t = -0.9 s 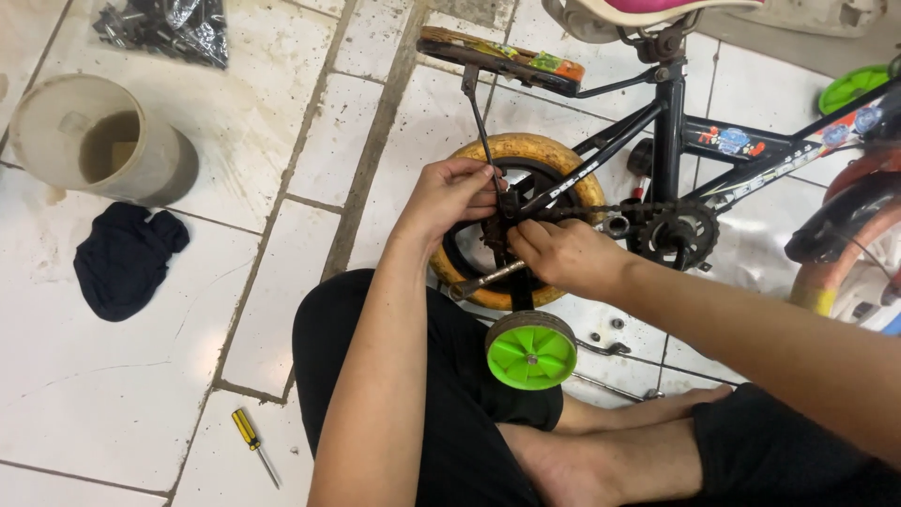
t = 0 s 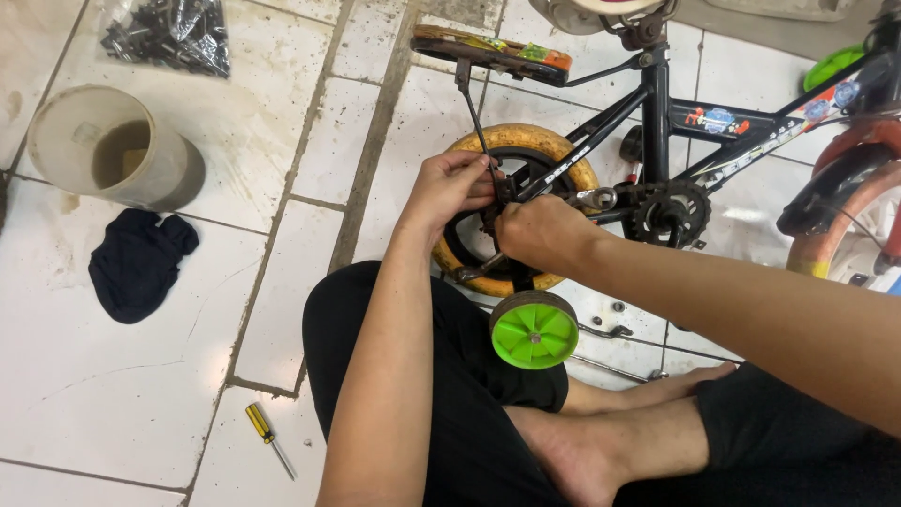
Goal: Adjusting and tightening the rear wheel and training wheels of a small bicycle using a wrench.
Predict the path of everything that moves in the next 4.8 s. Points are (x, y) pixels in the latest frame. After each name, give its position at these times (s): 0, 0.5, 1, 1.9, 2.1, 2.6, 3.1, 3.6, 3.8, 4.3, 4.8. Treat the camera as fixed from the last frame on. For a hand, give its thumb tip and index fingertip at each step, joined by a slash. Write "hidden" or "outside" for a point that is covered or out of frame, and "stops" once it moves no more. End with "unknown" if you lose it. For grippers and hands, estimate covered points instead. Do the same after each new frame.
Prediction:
metal wrench: (496, 261) (488, 250) (656, 257) (748, 339) (745, 342) (727, 347) (729, 348) (709, 370) (712, 353) (576, 304) (574, 313)
left hand: (487, 160)/(491, 161) (486, 156)/(489, 157) (498, 249)/(484, 241) (492, 231)/(486, 229) (487, 233)/(481, 228) (497, 221)/(490, 221) (488, 222)/(485, 220) (493, 216)/(488, 219) (513, 234)/(492, 233) (484, 136)/(474, 128) (489, 150)/(476, 123)
right hand: (523, 221)/(525, 228) (522, 222)/(520, 222) (667, 283)/(683, 272) (770, 362)/(772, 363) (767, 363)/(770, 363) (753, 371)/(757, 372) (753, 373)/(758, 369) (709, 388)/(702, 373) (691, 374)/(693, 370) (541, 332)/(558, 281) (545, 329)/(548, 309)

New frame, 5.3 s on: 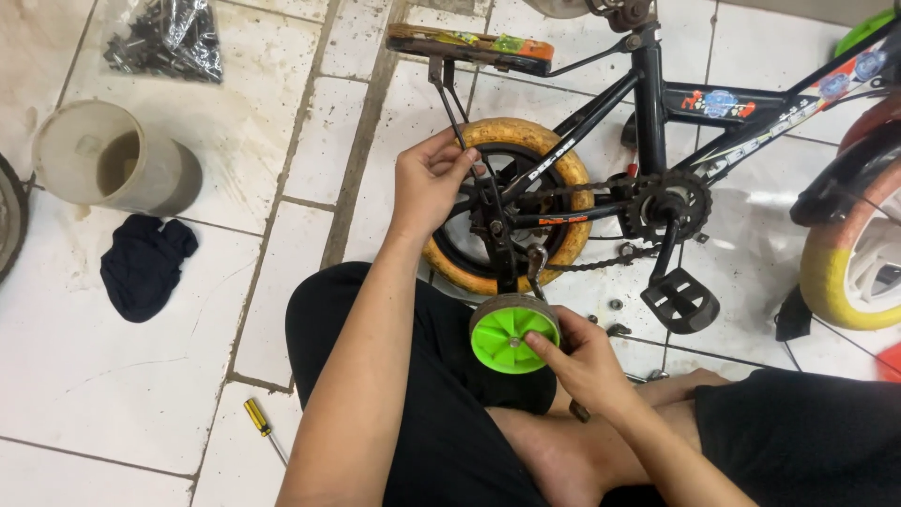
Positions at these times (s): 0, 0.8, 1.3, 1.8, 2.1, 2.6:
metal wrench: (552, 323) (626, 363) (639, 364) (588, 286) (557, 222) (549, 203)
left hand: (473, 154)/(462, 124) (470, 157)/(460, 138) (467, 157)/(460, 151) (488, 192)/(478, 165) (492, 186)/(488, 165) (496, 186)/(489, 171)
right hand: (526, 339)/(527, 322) (596, 376)/(625, 390) (603, 367)/(644, 397) (613, 303)/(606, 289) (570, 225)/(575, 217) (555, 211)/(559, 199)

